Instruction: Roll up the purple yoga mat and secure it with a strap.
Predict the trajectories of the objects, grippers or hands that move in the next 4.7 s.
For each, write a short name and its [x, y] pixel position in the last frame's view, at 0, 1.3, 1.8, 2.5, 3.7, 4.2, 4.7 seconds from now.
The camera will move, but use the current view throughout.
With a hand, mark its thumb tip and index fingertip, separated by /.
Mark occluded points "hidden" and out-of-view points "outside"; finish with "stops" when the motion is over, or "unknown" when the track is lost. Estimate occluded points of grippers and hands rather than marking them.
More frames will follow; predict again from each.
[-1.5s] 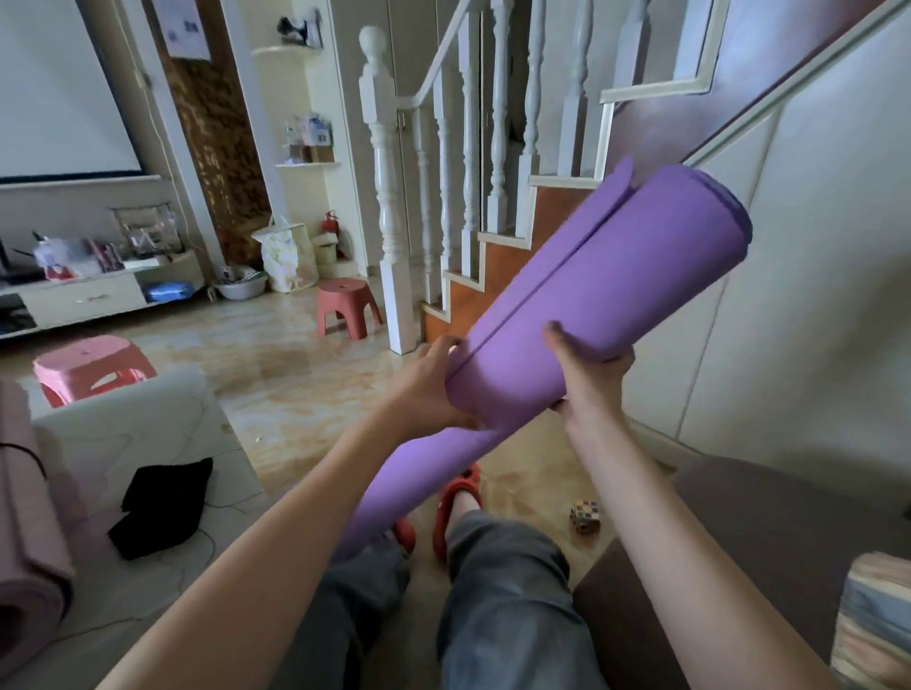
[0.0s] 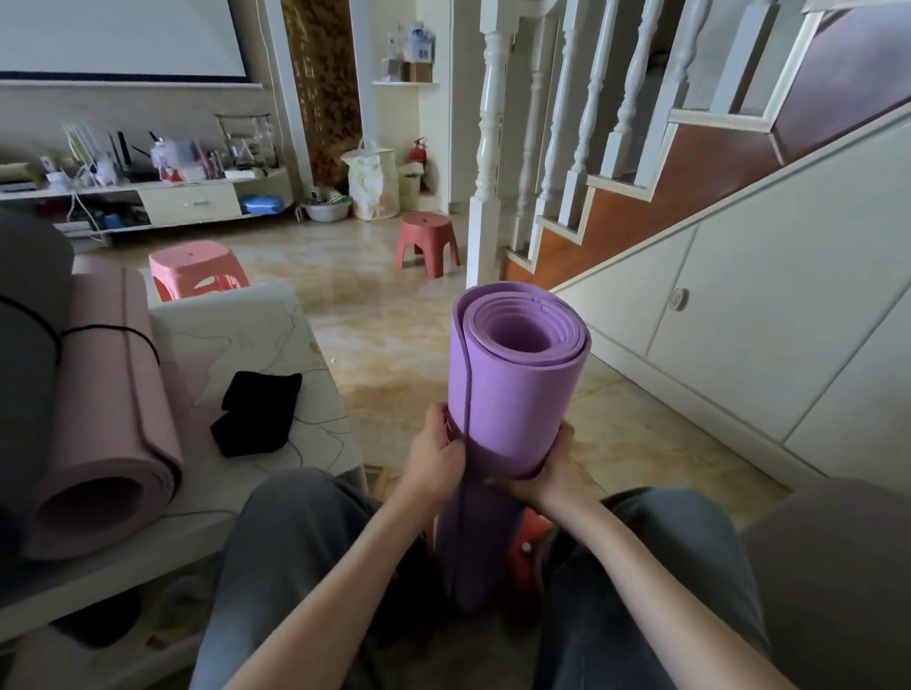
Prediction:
purple yoga mat: [501, 427] [480, 448] [449, 456] [456, 442] stops
wide black strap: [258, 413] [258, 413] [258, 413] [252, 407] [427, 434] [432, 410] [434, 474]
left hand: [452, 448]/[460, 420] [460, 340]/[461, 353] [369, 329]/[375, 323] [264, 437]/[266, 436] [388, 433]/[384, 429] [376, 407]/[386, 408] [395, 455]/[407, 468]
right hand: [479, 489]/[547, 419] [508, 319]/[512, 306] [404, 321]/[389, 318] [251, 420]/[271, 405] [489, 387]/[446, 381] [489, 446]/[514, 417] [462, 484]/[475, 466]

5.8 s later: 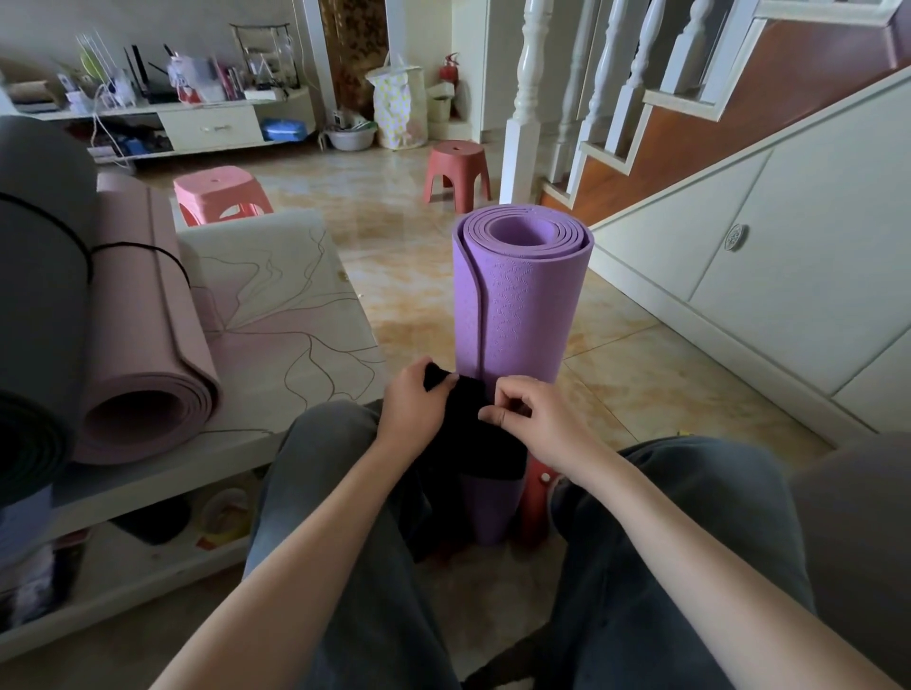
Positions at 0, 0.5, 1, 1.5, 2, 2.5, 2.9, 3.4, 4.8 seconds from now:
wide black strap: [473, 427] [498, 413] [503, 433] [506, 460] [536, 426] [514, 372] [505, 413] [520, 367] [493, 199]
left hand: [452, 376]/[437, 390] [494, 424]/[483, 442] [502, 434]/[465, 426] [411, 324]/[416, 387] [395, 388]/[396, 358] [382, 329]/[383, 330] [360, 333]/[358, 327] [372, 342]/[380, 333] [344, 213]/[348, 212]
right hand: [475, 409]/[510, 415] [524, 362]/[535, 384] [530, 405]/[523, 414] [595, 375]/[572, 389] [624, 378]/[623, 360] [638, 363]/[629, 368] [599, 381]/[604, 409] [667, 336]/[671, 313] [634, 231]/[646, 247]

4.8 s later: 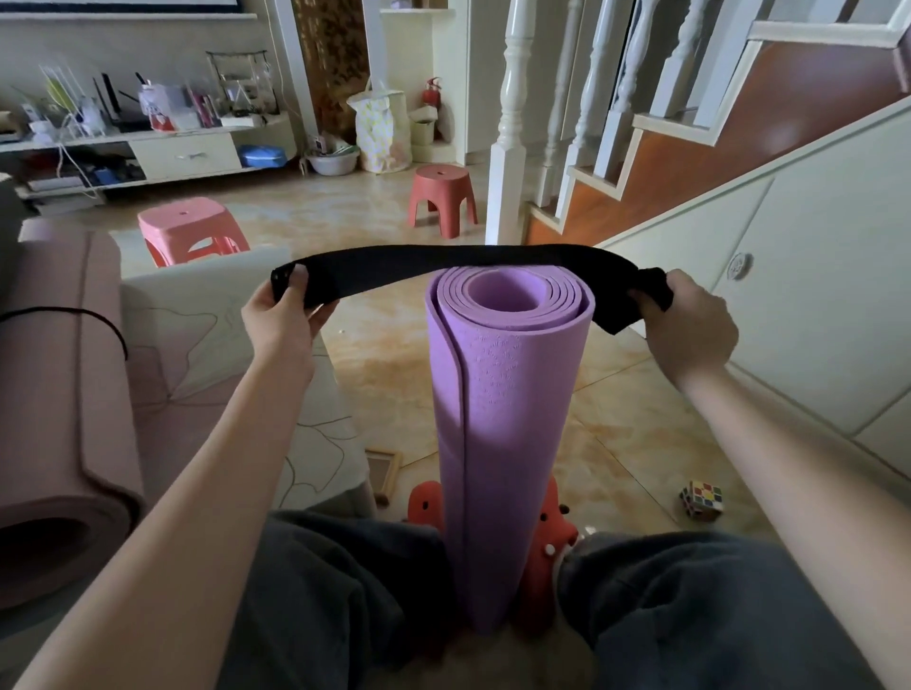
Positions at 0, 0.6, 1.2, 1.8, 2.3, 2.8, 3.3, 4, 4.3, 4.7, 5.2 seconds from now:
wide black strap: [477, 256] [397, 379] [564, 506] [538, 422] [545, 385] [534, 377] [507, 385] [475, 377] [480, 380] [488, 372] [491, 370]
left hand: [300, 272]/[305, 272] [315, 356]/[317, 355] [420, 534]/[446, 534] [451, 437]/[455, 432] [460, 383]/[460, 374] [427, 374]/[428, 385] [465, 390]/[464, 396] [451, 387]/[448, 402] [437, 382]/[439, 398] [473, 373]/[464, 384] [492, 376]/[486, 399]
right hand: [644, 285]/[658, 302] [597, 411]/[606, 400] [555, 512]/[570, 504] [536, 435]/[536, 427] [544, 401]/[545, 390] [544, 381]/[543, 376] [494, 408]/[495, 401] [452, 415]/[456, 392] [453, 439]/[454, 386] [455, 416]/[456, 404] [471, 398]/[460, 400]

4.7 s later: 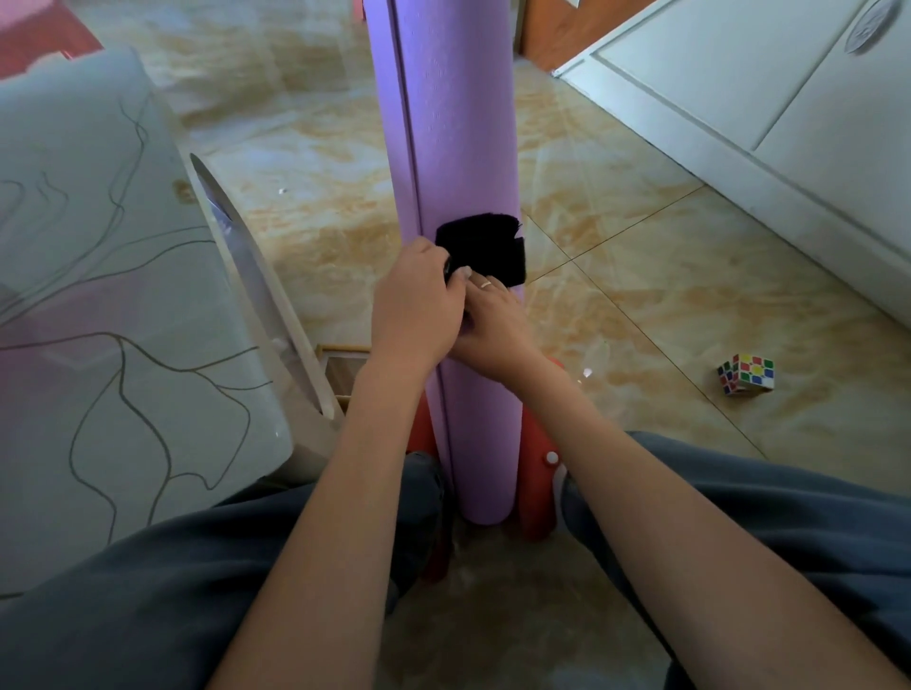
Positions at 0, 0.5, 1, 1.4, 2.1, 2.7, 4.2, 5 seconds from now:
purple yoga mat: [460, 235] [460, 235] [460, 235] [478, 218] [486, 219] [482, 224] [527, 216] [555, 257]
wide black strap: [480, 249] [475, 246] [479, 246] [485, 245] [484, 254] [478, 256] [506, 250] [514, 357]
left hand: [455, 254]/[441, 272] [486, 257]/[478, 292] [471, 246]/[486, 271] [491, 228]/[458, 206] [465, 205]/[449, 217] [465, 206]/[449, 215] [552, 331]/[477, 252] [481, 457]/[460, 326]
right hand: [431, 326]/[433, 300] [455, 291]/[440, 293] [464, 284]/[449, 282] [482, 267]/[462, 287] [513, 251]/[505, 288] [518, 233]/[533, 251] [539, 287]/[607, 268] [597, 409]/[703, 300]

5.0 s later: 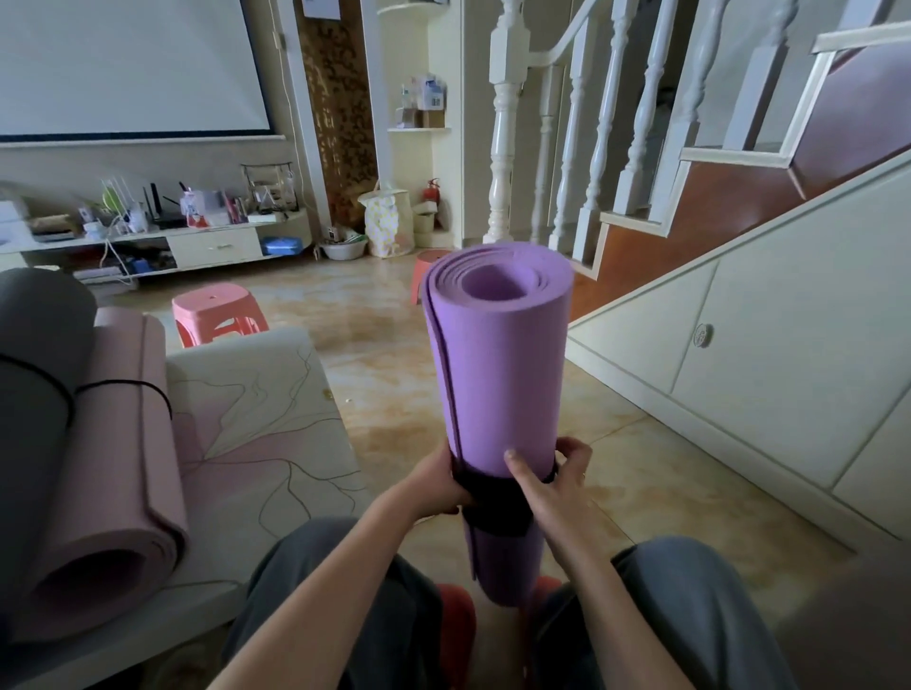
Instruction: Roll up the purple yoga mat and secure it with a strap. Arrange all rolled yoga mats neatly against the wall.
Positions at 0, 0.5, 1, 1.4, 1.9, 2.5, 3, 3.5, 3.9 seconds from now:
purple yoga mat: [501, 420] [510, 470] [489, 571] [551, 522] [551, 522] [551, 522] [551, 522] [551, 522] [578, 564]
wide black strap: [498, 495] [509, 548] stops
dark gray yoga mat: [31, 413] [31, 413] [31, 413] [31, 413] [46, 459] [143, 392] [463, 325] [536, 474] [536, 480]
left hand: [474, 503]/[467, 451] [449, 413]/[462, 418] [444, 471]/[441, 490] [238, 387]/[245, 395] outside [38, 375]/[35, 408] [453, 328]/[417, 331] [551, 526]/[562, 494] [546, 514]/[503, 560]
right hand: [504, 452]/[549, 435] [604, 426]/[566, 419] [500, 467]/[505, 490] [320, 448]/[324, 462] outside/[50, 453] [8, 407]/[125, 407] [453, 325]/[481, 314] [571, 499]/[550, 483] [530, 492]/[561, 535]

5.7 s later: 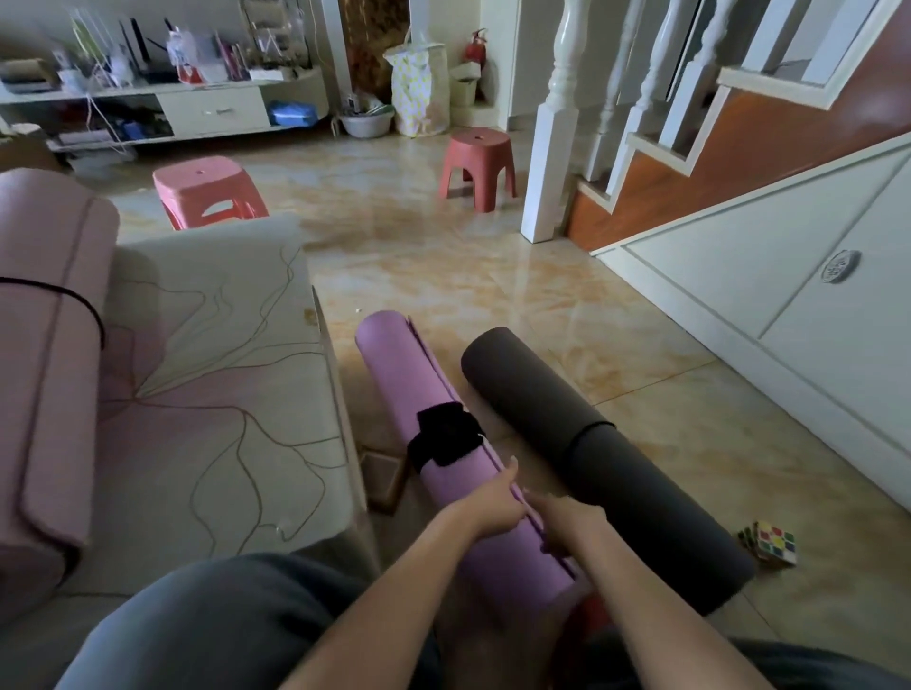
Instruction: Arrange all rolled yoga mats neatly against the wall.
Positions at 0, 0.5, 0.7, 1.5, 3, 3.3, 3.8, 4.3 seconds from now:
purple yoga mat: [463, 455] [428, 513] stops
wide black strap: [446, 434] [483, 434] stops
pink yoga mat: [46, 363] [46, 363] [35, 376] [76, 354] [538, 417] stops
left hand: [519, 505]/[516, 457] [269, 414]/[274, 381] outside outside [310, 417]/[313, 400] outside outside outside
right hand: [544, 541]/[520, 483] [306, 429]/[297, 413] outside/[44, 389] outside [323, 430]/[302, 416] outside outside outside

